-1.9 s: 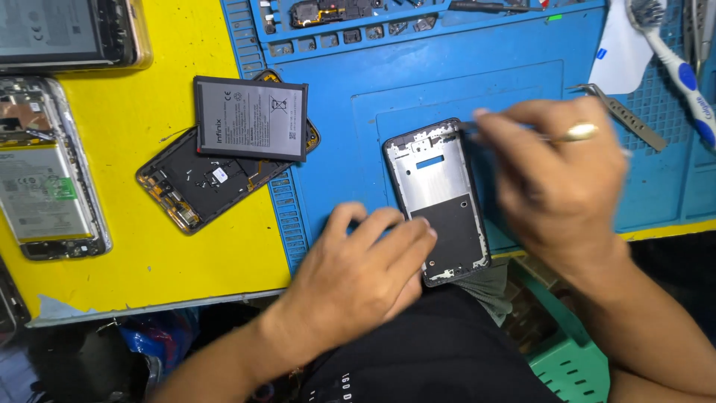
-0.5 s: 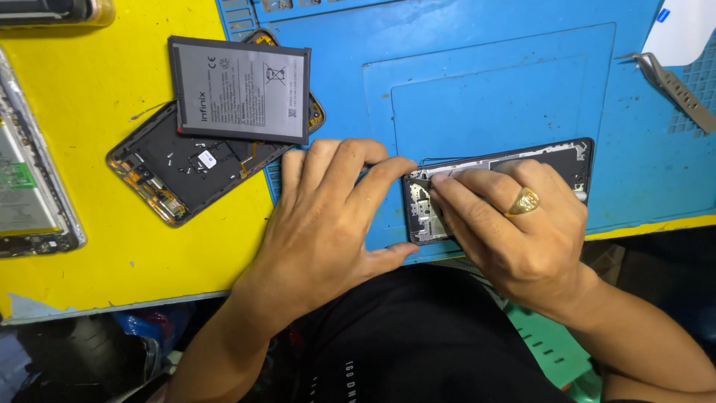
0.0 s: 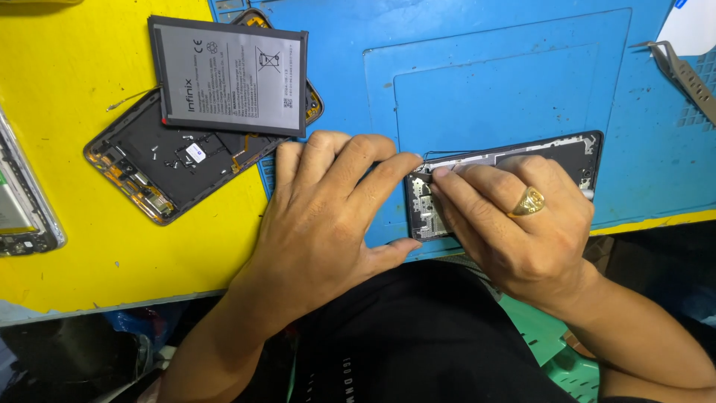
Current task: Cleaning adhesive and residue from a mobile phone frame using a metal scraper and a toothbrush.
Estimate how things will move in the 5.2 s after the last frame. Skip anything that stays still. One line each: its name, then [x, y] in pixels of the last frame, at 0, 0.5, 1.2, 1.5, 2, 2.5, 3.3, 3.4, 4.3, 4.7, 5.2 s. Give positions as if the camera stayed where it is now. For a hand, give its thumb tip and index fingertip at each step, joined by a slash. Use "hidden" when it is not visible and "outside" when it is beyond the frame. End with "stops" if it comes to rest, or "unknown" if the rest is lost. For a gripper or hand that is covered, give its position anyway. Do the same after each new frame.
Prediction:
black and silver phone frame: [502, 188] [503, 184] [502, 187] [501, 189] [503, 190] [502, 189] [512, 196] [544, 195] [430, 283] [443, 288] [443, 284]
metal scraper knife: [507, 185] [505, 211] [511, 237] [509, 233] [508, 206] [509, 204] [697, 153] [681, 158] [565, 197] [554, 192] [554, 221]
left hand: [419, 249]/[411, 163] [418, 245]/[412, 165] [417, 244]/[411, 168] [428, 216]/[413, 169] [429, 210]/[412, 172] [426, 208]/[412, 172] [485, 208]/[500, 159] [500, 183]/[530, 157] [456, 379]/[422, 185] [483, 337]/[458, 232] [484, 319]/[458, 230]
right hand: [438, 182]/[441, 171] [440, 211]/[438, 196] [447, 245]/[443, 227] [446, 242]/[442, 228] [445, 239]/[433, 227] [445, 236]/[437, 227] [628, 162]/[607, 146] unknown

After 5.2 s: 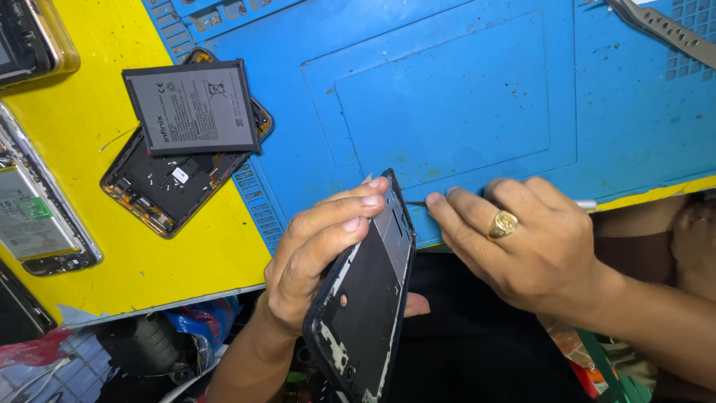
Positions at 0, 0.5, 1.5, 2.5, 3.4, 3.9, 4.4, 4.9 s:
black and silver phone frame: [367, 274] [374, 278] [381, 282] [380, 279] [373, 287] [368, 286] [367, 276] [353, 270]
metal scraper knife: [500, 204] [505, 199] [499, 188] [496, 178] [506, 215] [516, 202] [521, 195] [510, 193]
left hand: [428, 307]/[359, 222] [434, 303]/[364, 222] [438, 302]/[368, 216] [435, 298]/[377, 208] [433, 301]/[369, 214] [425, 300]/[350, 240] [409, 291]/[349, 286] [407, 286]/[333, 277]
right hand: [436, 215]/[434, 197] [439, 211]/[436, 201] [434, 202]/[430, 188] [415, 188]/[426, 178] [425, 215]/[439, 214] [436, 217]/[445, 206] [443, 206]/[445, 195] [443, 198]/[434, 186]

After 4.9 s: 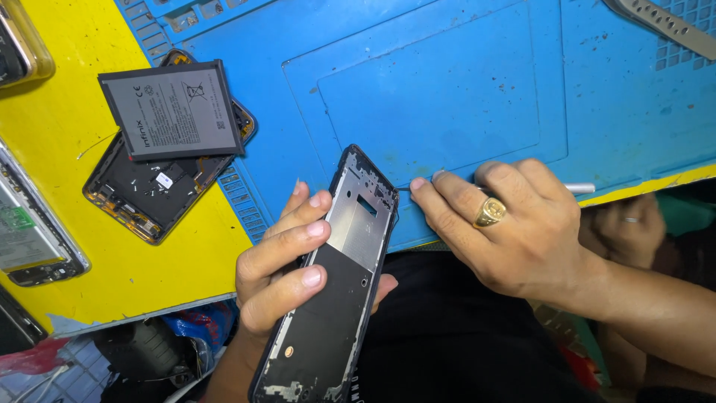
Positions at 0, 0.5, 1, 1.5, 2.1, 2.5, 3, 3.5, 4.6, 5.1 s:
black and silver phone frame: [333, 272] [384, 290] [356, 303] [394, 251] [426, 153] [422, 139] [420, 143] [423, 140] stops
metal scraper knife: [496, 188] [495, 207] [540, 208] [534, 245] [542, 210] [486, 287] [511, 225] [518, 212] [514, 194] [549, 193]
left hand: [395, 285]/[314, 279] [413, 284]/[398, 341] [404, 302]/[341, 294] [405, 240]/[415, 148] [380, 230]/[388, 207] [412, 284]/[407, 277] [409, 216]/[419, 204] [411, 205]/[420, 200] [409, 207]/[420, 202] [426, 244]/[423, 250]
right hand: [428, 195]/[420, 183] [420, 215]/[423, 201] [459, 211]/[468, 196] [481, 256]/[455, 219] [485, 213]/[505, 156] [473, 291]/[439, 262] [463, 242]/[444, 225] [451, 241]/[441, 227] [438, 224]/[446, 224] [507, 210]/[469, 196]

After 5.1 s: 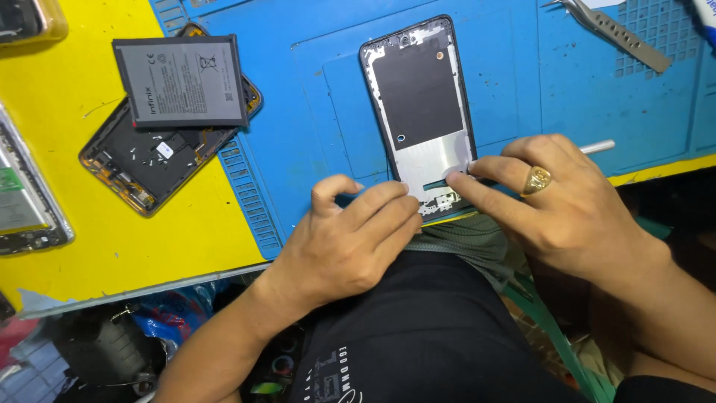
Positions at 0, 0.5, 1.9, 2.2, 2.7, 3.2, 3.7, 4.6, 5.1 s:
metal scraper knife: [526, 171] [516, 186] [500, 185] [503, 184] [500, 187] [495, 189] [488, 154] [481, 127] [474, 88]
left hand: [416, 216]/[413, 222] [399, 267]/[370, 262] [410, 208]/[414, 176] [410, 206]/[415, 175] [405, 200]/[410, 178] [406, 198]/[411, 174] [402, 208]/[410, 160] [418, 222]/[423, 215] [415, 214]/[424, 202]
right hand: [489, 187]/[456, 174] [467, 195]/[445, 197] [446, 209]/[429, 198] [443, 214]/[431, 199] [445, 219]/[433, 199] [439, 216]/[428, 200] [419, 166]/[418, 152] [406, 137]/[410, 124] [394, 101]/[401, 87]

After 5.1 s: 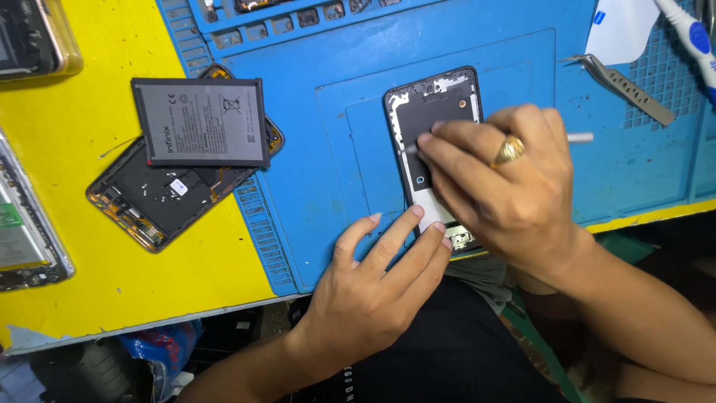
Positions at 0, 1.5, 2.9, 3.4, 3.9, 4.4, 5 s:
black and silver phone frame: [440, 160] [476, 188] stops
metal scraper knife: [498, 143] [495, 231] [480, 230] [480, 234] [491, 236] [494, 232] [494, 224]
left hand: [436, 262]/[444, 248] [390, 225]/[404, 218] [389, 212]/[409, 208] [390, 212]/[411, 209] [390, 211]/[410, 209] [389, 213]/[412, 210] [412, 240]/[405, 206]
right hand: [417, 149]/[425, 137] [464, 247]/[444, 232] [422, 235]/[423, 226] [423, 238]/[424, 226] [428, 245]/[426, 236] [429, 250]/[425, 238] [442, 231]/[431, 216]

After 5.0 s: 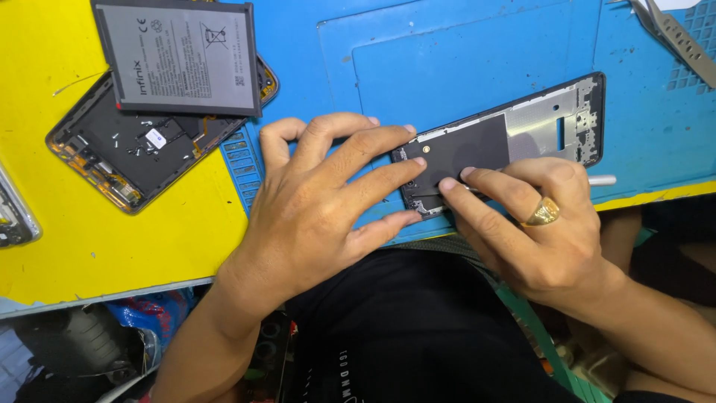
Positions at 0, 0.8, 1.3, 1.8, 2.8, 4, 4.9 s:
metal scraper knife: [518, 191] [510, 182] [515, 184] [513, 184] [512, 206] [500, 152] [494, 143]
left hand: [423, 208]/[418, 168] [420, 212]/[415, 165] [420, 214]/[416, 165] [421, 213]/[416, 166] [425, 216]/[421, 198] [425, 231]/[426, 198] [415, 227]/[429, 195]
right hand: [457, 198]/[446, 181] [450, 195]/[439, 182] [452, 199]/[442, 182] [449, 200]/[440, 185] [460, 230]/[446, 205] [427, 171]/[423, 154] [425, 155]/[421, 142]

